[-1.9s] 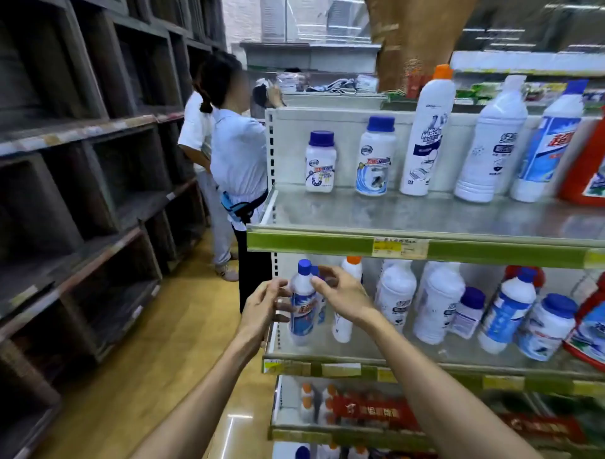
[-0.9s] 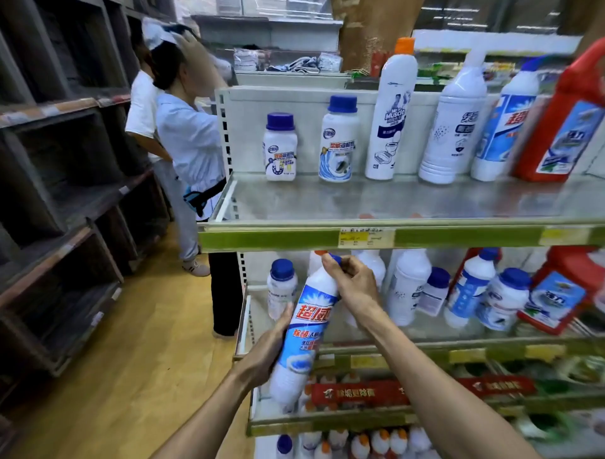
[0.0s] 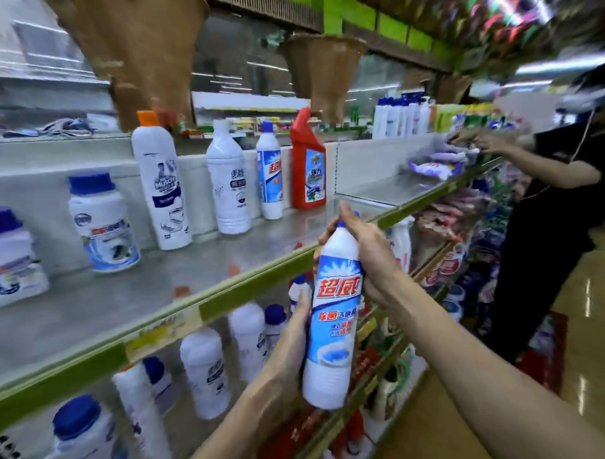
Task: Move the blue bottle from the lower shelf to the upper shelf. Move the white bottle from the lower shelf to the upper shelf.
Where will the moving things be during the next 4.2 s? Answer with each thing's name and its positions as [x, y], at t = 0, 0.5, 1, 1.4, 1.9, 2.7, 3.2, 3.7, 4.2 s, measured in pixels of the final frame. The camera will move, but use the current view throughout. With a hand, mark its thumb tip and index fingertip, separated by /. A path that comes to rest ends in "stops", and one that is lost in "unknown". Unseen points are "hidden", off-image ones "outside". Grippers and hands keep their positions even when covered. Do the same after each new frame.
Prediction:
white bottle with blue label and blue cap: [334, 317] [338, 186] [295, 179] [290, 179] stops
wide white bottle with blue cap: [327, 304] [327, 304] [327, 304] [327, 304] [327, 304] [327, 304] [328, 307] [347, 311] [357, 308]
left hand: [314, 290]/[346, 304] [349, 203]/[341, 203] [306, 195]/[295, 185] [303, 195]/[290, 187] [295, 186]/[284, 180] [325, 285]/[335, 284] [324, 297]/[331, 298] [328, 314]/[335, 315] [336, 314]/[344, 316]
right hand: [337, 203]/[330, 233] [329, 97]/[327, 126] [286, 118]/[278, 140] [281, 122]/[272, 141] [309, 139]/[300, 146] [372, 255]/[366, 265] [329, 309]/[324, 288] [345, 293]/[342, 281] [355, 274]/[332, 292]

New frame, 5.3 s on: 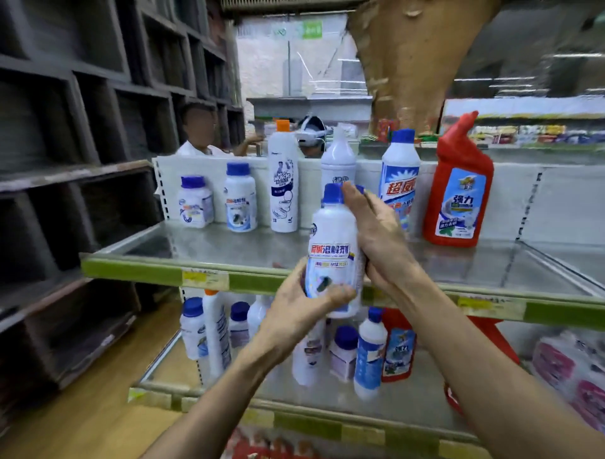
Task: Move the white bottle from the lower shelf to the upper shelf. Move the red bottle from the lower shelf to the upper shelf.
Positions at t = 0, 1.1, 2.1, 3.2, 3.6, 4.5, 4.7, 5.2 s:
wide white bottle with blue cap: [334, 252] [227, 208] [231, 206] stops
red angled-neck cleaner bottle: [484, 355] [484, 355] [484, 355] [480, 378] [462, 439] [498, 359] [521, 250] [490, 204]
left hand: [348, 291]/[339, 271] [233, 231]/[227, 217] [331, 312]/[334, 313] [425, 358]/[434, 364] [440, 379]/[432, 381] [492, 279]/[472, 279] [516, 191]/[493, 193] [487, 177]/[477, 166]
right hand: [340, 185]/[331, 199] [224, 170]/[230, 171] [395, 304]/[380, 307] [481, 369]/[502, 359] [475, 382]/[455, 392] [532, 297]/[489, 295] [576, 191]/[528, 206] [525, 165]/[505, 175]

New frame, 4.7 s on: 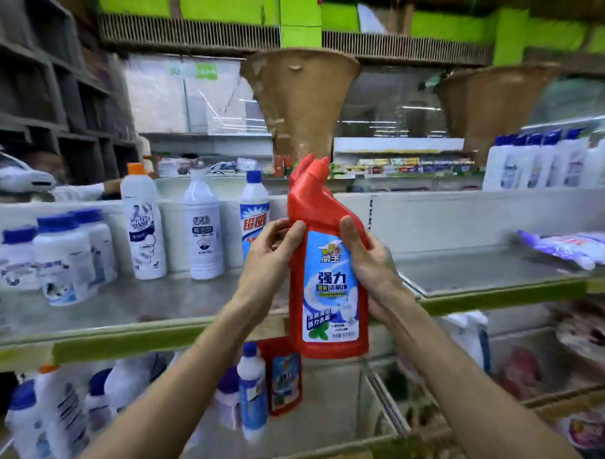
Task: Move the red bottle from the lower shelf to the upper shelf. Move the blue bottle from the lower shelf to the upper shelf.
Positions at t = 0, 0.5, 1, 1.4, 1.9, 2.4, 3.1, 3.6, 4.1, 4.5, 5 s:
red angled-neck cleaner bottle: [328, 270] [323, 230] [319, 228] stops
white bottle with blue label and blue cap: [251, 391] [251, 391] [251, 391] [251, 391] [251, 391] [251, 406] [183, 364] [165, 335] [170, 337] [220, 248] [258, 234]
left hand: [305, 224]/[302, 225] [312, 209]/[308, 201] [299, 230]/[298, 220] [246, 324]/[259, 327] [238, 360]/[236, 359] [252, 383]/[253, 375] [115, 296]/[146, 295] [101, 261]/[142, 269] [138, 233]/[173, 250] [134, 204]/[171, 202] [132, 230]/[162, 234]
right hand: [335, 222]/[331, 233] [333, 199]/[329, 206] [332, 212]/[339, 210] [328, 303]/[320, 312] [284, 370]/[281, 378] [280, 382]/[276, 386] [224, 353]/[203, 373] [148, 392]/[192, 348] [143, 381]/[165, 348] [190, 280]/[217, 264] [237, 253]/[259, 243]

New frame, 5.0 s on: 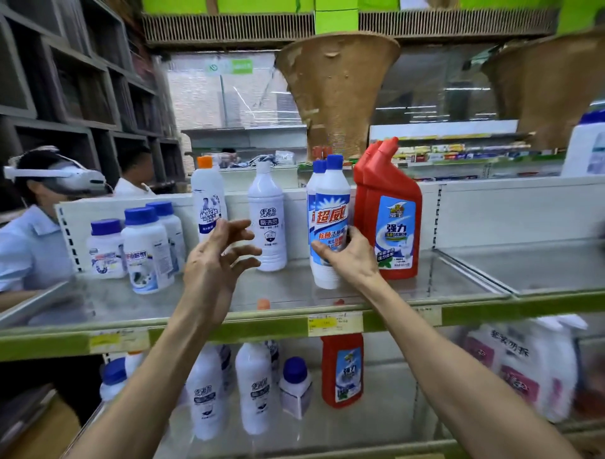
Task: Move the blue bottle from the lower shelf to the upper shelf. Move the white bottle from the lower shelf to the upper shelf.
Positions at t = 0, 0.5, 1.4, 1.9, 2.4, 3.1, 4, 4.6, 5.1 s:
tall white ribbed bottle with white cap: [255, 388] [255, 388] [255, 388] [250, 384] [233, 390] [234, 328] [222, 310] [241, 295] [255, 225]
left hand: [225, 220]/[252, 224] [245, 238]/[264, 239] [193, 360]/[212, 361] [182, 401]/[201, 403] [156, 401]/[176, 402] [181, 371]/[216, 361] [185, 343]/[253, 349] [204, 332]/[245, 315] [193, 343]/[219, 338]
right hand: [312, 243]/[331, 233] [308, 250]/[326, 242] [304, 365]/[299, 375] [235, 377]/[264, 341] [214, 418]/[228, 366] [207, 286]/[234, 270] [241, 238]/[248, 246] [214, 255]/[239, 233] [220, 202]/[262, 178]

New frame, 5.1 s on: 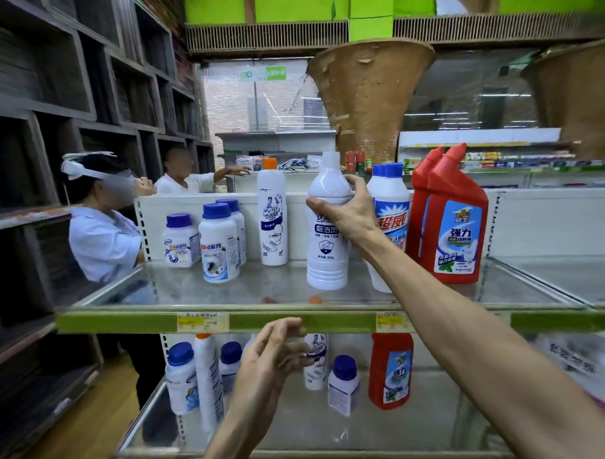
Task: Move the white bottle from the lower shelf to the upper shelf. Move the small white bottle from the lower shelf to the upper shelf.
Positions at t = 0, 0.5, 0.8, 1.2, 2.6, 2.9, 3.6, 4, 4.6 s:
small white bottle with purple cap: [343, 385] [343, 385] [343, 385] [343, 385] [343, 385] [341, 384] [318, 397] [296, 384] [238, 359]
left hand: [286, 327]/[303, 326] [280, 320]/[298, 327] [292, 314]/[301, 326] [279, 314]/[297, 321] [278, 366]/[289, 367] [289, 362]/[297, 364] [321, 404]/[308, 380] [270, 378]/[300, 366] [225, 361]/[249, 347]
right hand: [304, 201]/[337, 180] [312, 210]/[341, 189] [306, 210]/[336, 190] [304, 215]/[341, 191] [337, 381]/[343, 363] [331, 381]/[347, 353] [317, 354]/[333, 365] [309, 345]/[293, 350] [227, 315]/[241, 312]

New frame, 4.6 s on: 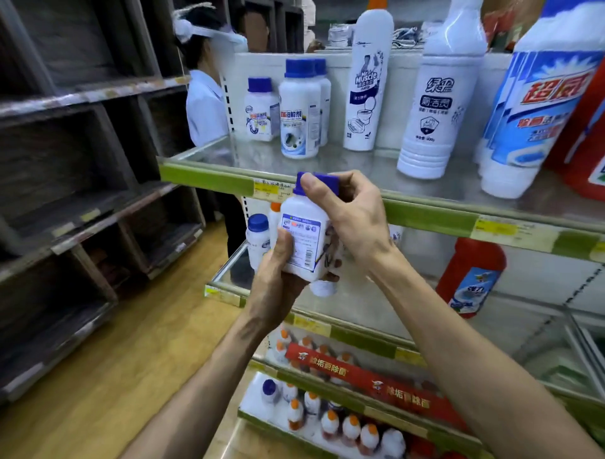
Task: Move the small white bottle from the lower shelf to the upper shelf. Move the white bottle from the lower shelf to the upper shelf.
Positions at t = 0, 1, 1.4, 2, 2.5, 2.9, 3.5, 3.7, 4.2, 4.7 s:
small white bottle with purple cap: [308, 227] [201, 102] [236, 114] [245, 117] stops
tall white ribbed bottle with white cap: [324, 282] [324, 282] [324, 282] [324, 282] [324, 282] [324, 282] [318, 263] [308, 268] [308, 166] [320, 171]
left hand: [296, 224]/[321, 221] [199, 100]/[224, 107] [237, 123]/[243, 115] [198, 103]/[203, 95] [202, 208]/[214, 211] [276, 245]/[285, 249] [282, 264]/[295, 265] [272, 263]/[295, 264] [272, 165]/[316, 183] [292, 170]/[322, 195]
right hand: [302, 179]/[317, 182] [205, 58]/[212, 63] [226, 81]/[241, 80] [226, 78]/[243, 74] [252, 218]/[258, 221] [324, 246]/[341, 238] [296, 258]/[322, 236] [275, 251]/[303, 230] [282, 76]/[304, 99] [313, 59]/[319, 86]

